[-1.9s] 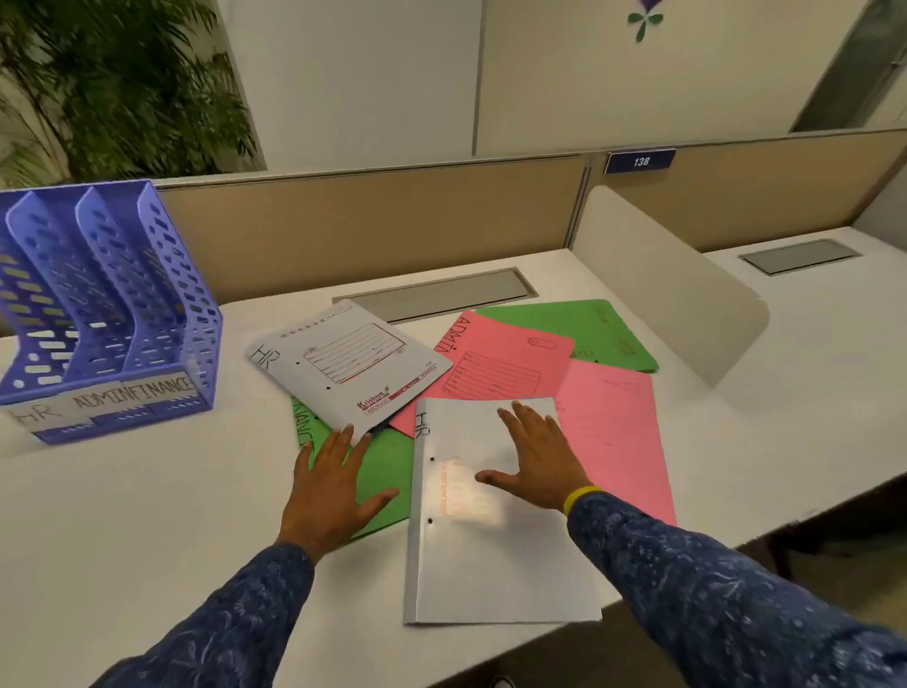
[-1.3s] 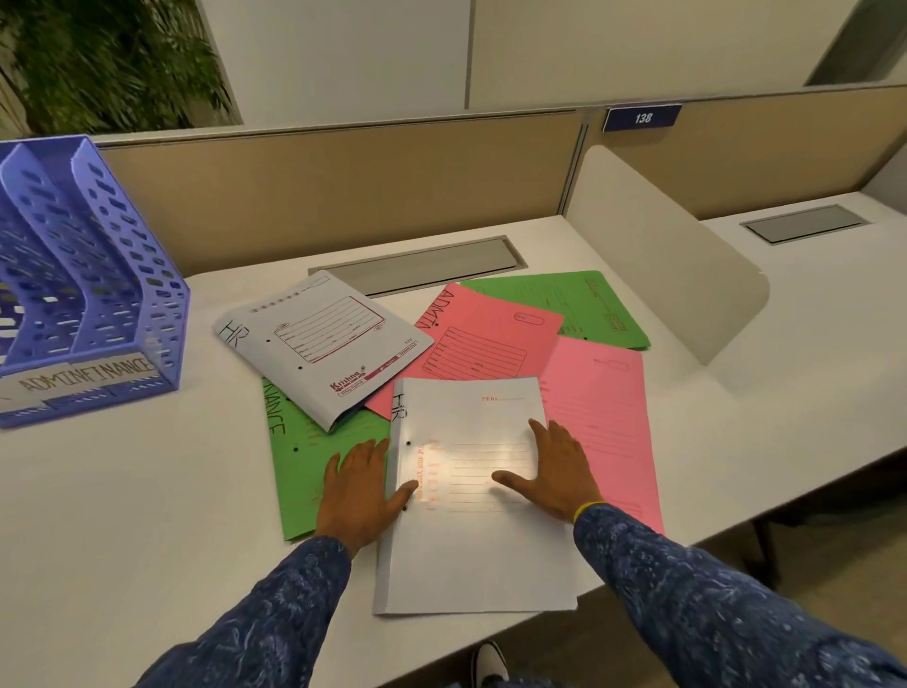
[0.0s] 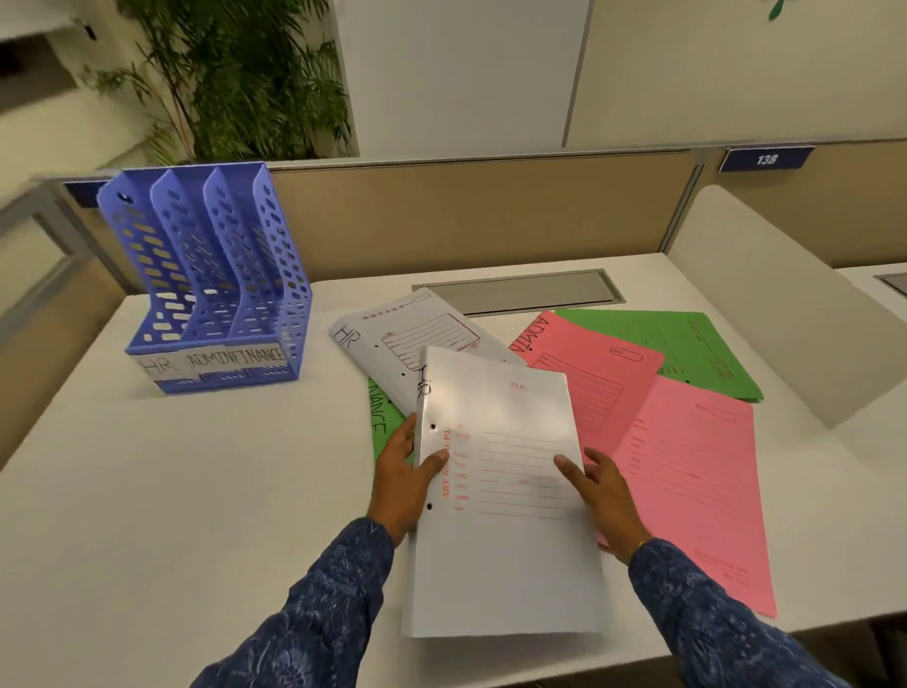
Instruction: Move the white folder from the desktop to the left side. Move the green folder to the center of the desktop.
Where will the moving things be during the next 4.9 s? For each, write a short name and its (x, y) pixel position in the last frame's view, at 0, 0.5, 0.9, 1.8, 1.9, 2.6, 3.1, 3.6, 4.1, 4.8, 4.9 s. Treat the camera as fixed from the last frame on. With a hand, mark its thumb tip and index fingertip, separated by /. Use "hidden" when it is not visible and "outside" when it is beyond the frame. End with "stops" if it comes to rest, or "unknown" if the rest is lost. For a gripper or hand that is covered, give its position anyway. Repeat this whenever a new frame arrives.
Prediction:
white HR folder with orange print: (503, 482) (372, 458) (309, 460) (187, 538) (183, 545) (131, 542) stops
white HR folder with red Krishna print: (414, 340) (414, 340) (414, 340) (414, 340) (414, 340) (414, 340) (419, 350) (428, 355) (418, 368) (265, 502) (228, 515)
left hand: (437, 452)/(416, 413) (271, 448)/(257, 414) (205, 470)/(185, 445) (72, 538)/(53, 519) (68, 544)/(52, 522) (251, 439)/(256, 417) (397, 392)/(371, 371) (406, 374)/(365, 365) (375, 388)/(336, 359) (160, 544)/(133, 507) (122, 560)/(97, 522)
right hand: (553, 460)/(570, 447) (419, 457)/(421, 437) (342, 447)/(347, 427) (218, 532)/(216, 520) (215, 533)/(219, 516) (368, 417)/(373, 401) (489, 378)/(512, 356) (494, 367)/(509, 365) (495, 408)/(496, 408) (334, 531)/(330, 521) (303, 544)/(298, 533)

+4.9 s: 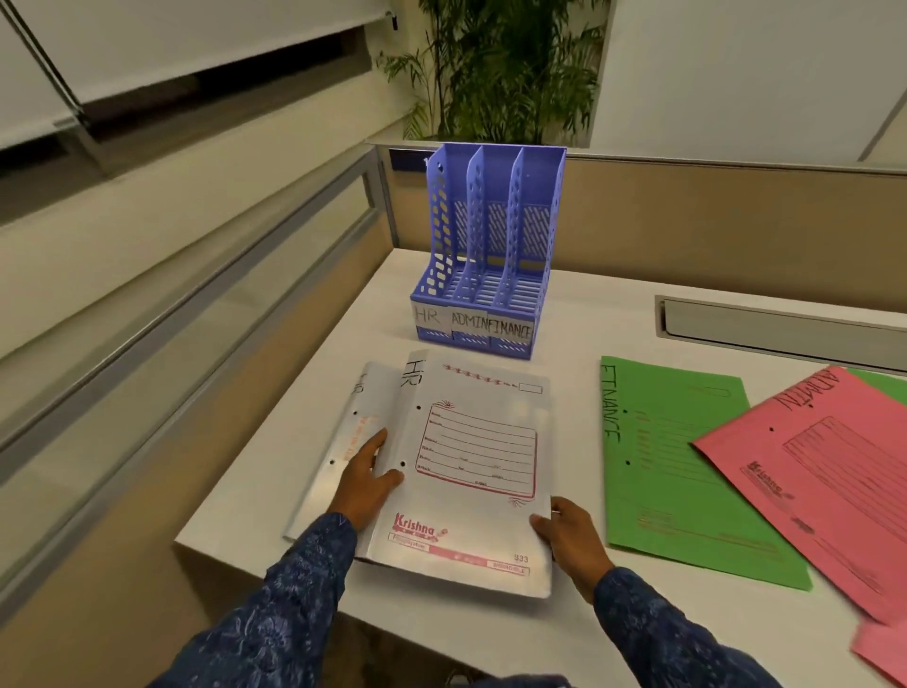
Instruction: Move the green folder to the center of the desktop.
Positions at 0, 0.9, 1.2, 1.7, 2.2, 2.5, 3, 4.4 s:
white HR folder with red Krishna print: (471, 465) (408, 462) (395, 455) stops
green FINANCE folder: (683, 457) (683, 457) (683, 457) (683, 457) (678, 456) (663, 446) (574, 459) (607, 404)
left hand: (398, 470)/(382, 431) (348, 457)/(333, 424) (443, 443)/(433, 407) (618, 498)/(597, 459) (629, 488)/(613, 473) (597, 473)/(588, 448) (513, 496)/(506, 464) (610, 480)/(591, 433)
right hand: (535, 521)/(530, 508) (479, 504)/(488, 484) (568, 496)/(573, 479) (748, 551)/(791, 544) (747, 554)/(785, 547) (716, 542)/(752, 537) (649, 517)/(677, 508) (773, 560)/(821, 545)

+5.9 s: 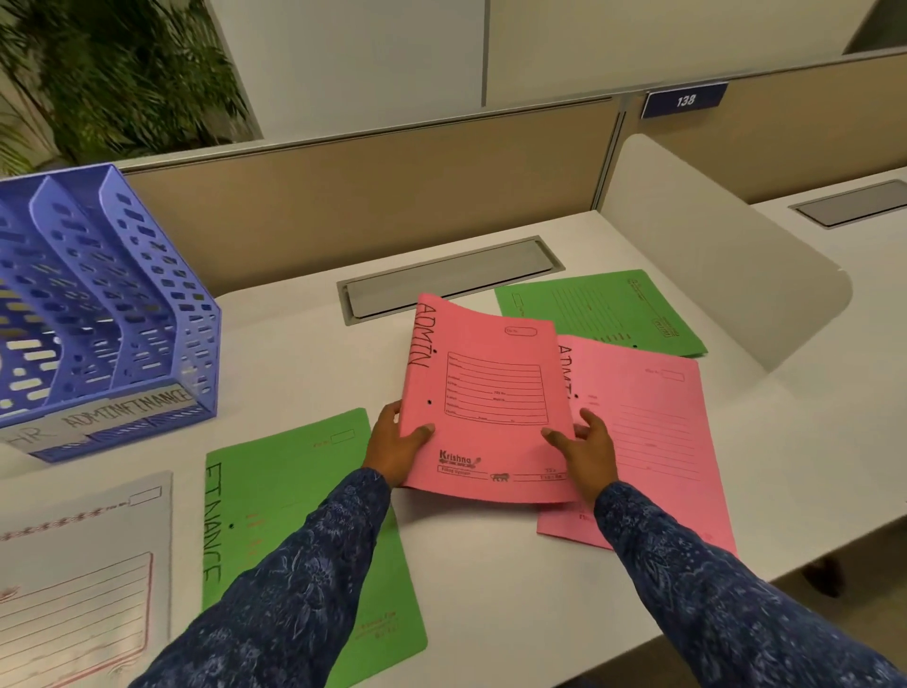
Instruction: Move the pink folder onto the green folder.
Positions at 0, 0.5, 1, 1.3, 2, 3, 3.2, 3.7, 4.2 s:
pink ADMIN folder with Krishna print: (489, 401) (347, 498) (311, 559) stops
light pink ADMIN folder: (641, 433) (641, 433) (641, 433) (641, 433) (641, 433) (638, 453) (615, 440) (509, 479) (496, 485)
left hand: (427, 426)/(404, 409) (292, 577)/(259, 550) (258, 649)/(205, 619) (257, 651)/(197, 613) (511, 506)/(465, 447) (593, 469)/(566, 436) (564, 468)/(540, 434) (450, 524)/(426, 501) (444, 543)/(426, 525)
right hand: (542, 434)/(569, 412) (421, 523)/(439, 487) (380, 593)/(409, 535) (378, 607)/(414, 540) (620, 482)/(673, 454) (676, 487)/(722, 459) (670, 472)/(707, 454) (580, 483)/(583, 456) (565, 483)/(573, 450)

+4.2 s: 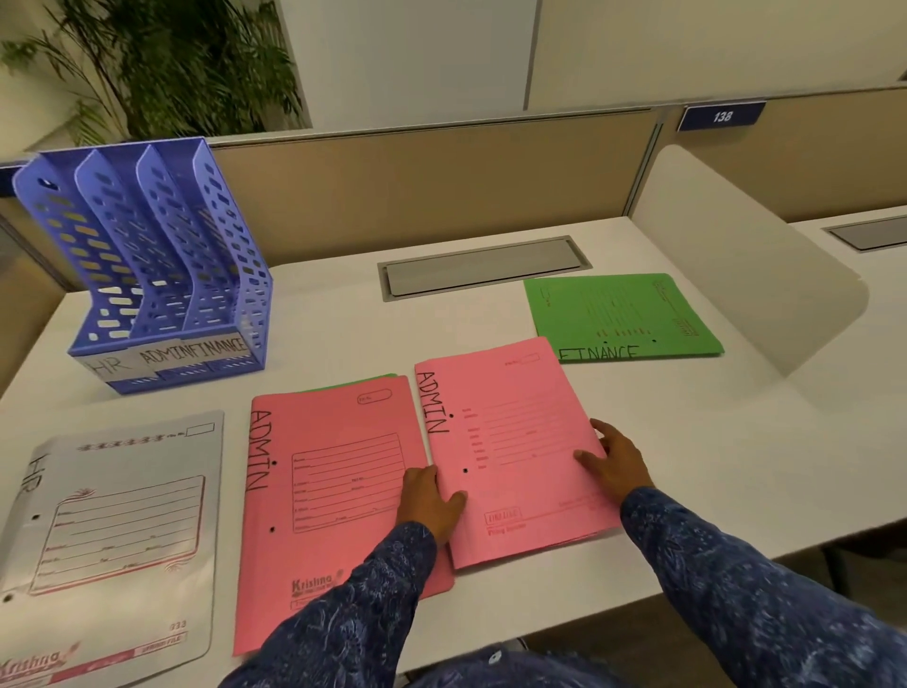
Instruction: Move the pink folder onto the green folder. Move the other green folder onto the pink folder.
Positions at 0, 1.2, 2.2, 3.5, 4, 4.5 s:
pink ADMIN folder with Krishna print: (340, 496) (348, 493) (420, 436) (526, 443) stops
light pink ADMIN folder: (513, 447) (531, 427) (531, 427) hidden hidden hidden
left hand: (462, 492)/(446, 477) (288, 494)/(240, 471) (349, 431)/(341, 408) (523, 357)/(504, 331) (557, 327)/(535, 311) (563, 329)/(543, 315)
right hand: (577, 454)/(587, 426) (409, 533)/(403, 486) (489, 439)/(496, 430) (657, 379)/(668, 370) (691, 339)/(719, 335) (695, 319)/(709, 329)

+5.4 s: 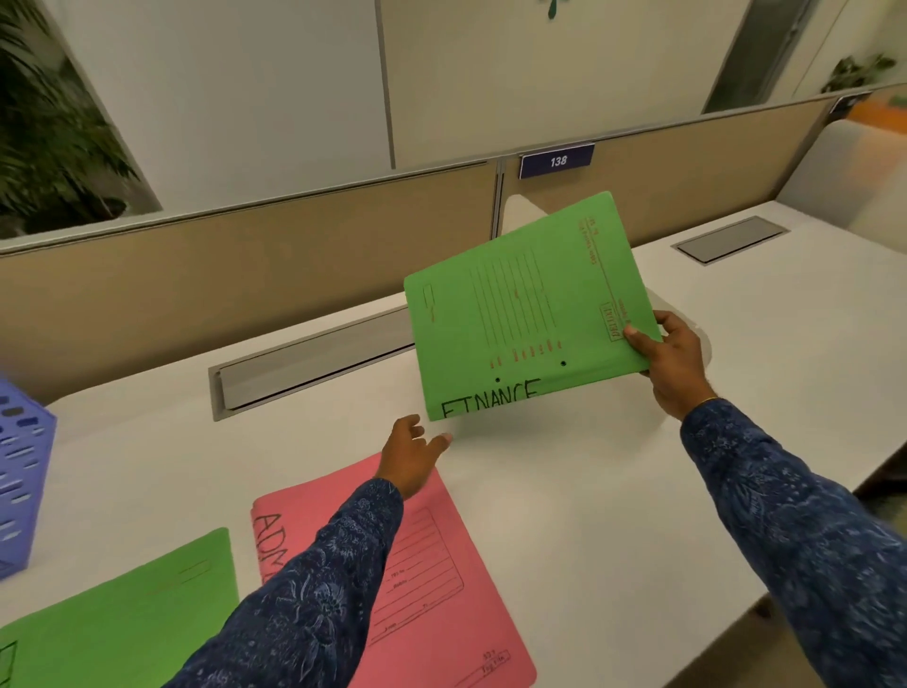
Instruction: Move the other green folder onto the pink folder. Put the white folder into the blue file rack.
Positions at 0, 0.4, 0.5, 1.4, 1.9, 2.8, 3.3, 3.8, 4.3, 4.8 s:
green FINANCE folder: (524, 312) (452, 375) (413, 400) (128, 653) outside outside outside outside stops
left hand: (448, 435)/(416, 419) (357, 478)/(340, 481) (330, 493)/(327, 491) outside outside outside outside outside outside outside
right hand: (625, 332)/(632, 323) (553, 427)/(557, 413) (519, 452)/(524, 436) outside/(323, 652) outside outside outside outside outside outside

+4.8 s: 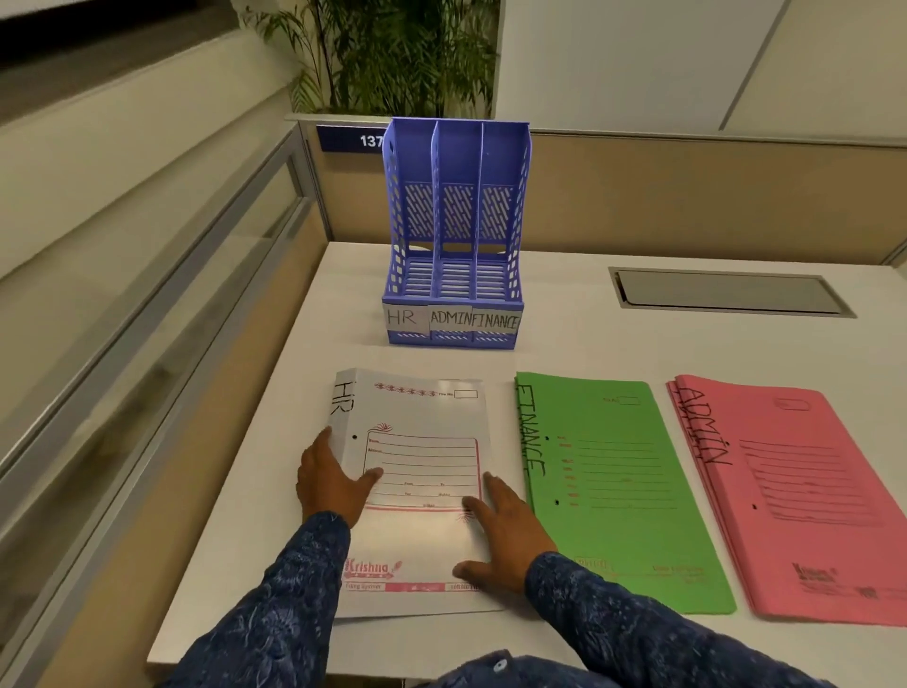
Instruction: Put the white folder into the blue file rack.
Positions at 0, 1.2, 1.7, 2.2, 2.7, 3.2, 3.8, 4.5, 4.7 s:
white HR folder with red Krishna print: (414, 485) (423, 354) (300, 143) (353, 136) (372, 172) (389, 203) (391, 213) stops
left hand: (384, 470)/(327, 431) (362, 324)/(357, 315) (273, 125)/(243, 131) (360, 134)/(322, 131) (379, 181)/(339, 177) (385, 245)/(345, 226) (369, 435)/(308, 413) (386, 469)/(324, 455) (381, 480)/(338, 456)
right hand: (454, 568)/(466, 492) (470, 325)/(482, 309) (395, 273)/(422, 222) (371, 270)/(401, 226) (393, 287)/(415, 259) (406, 294)/(427, 260) (455, 445)/(472, 396) (450, 510)/(472, 463) (451, 504)/(474, 461)

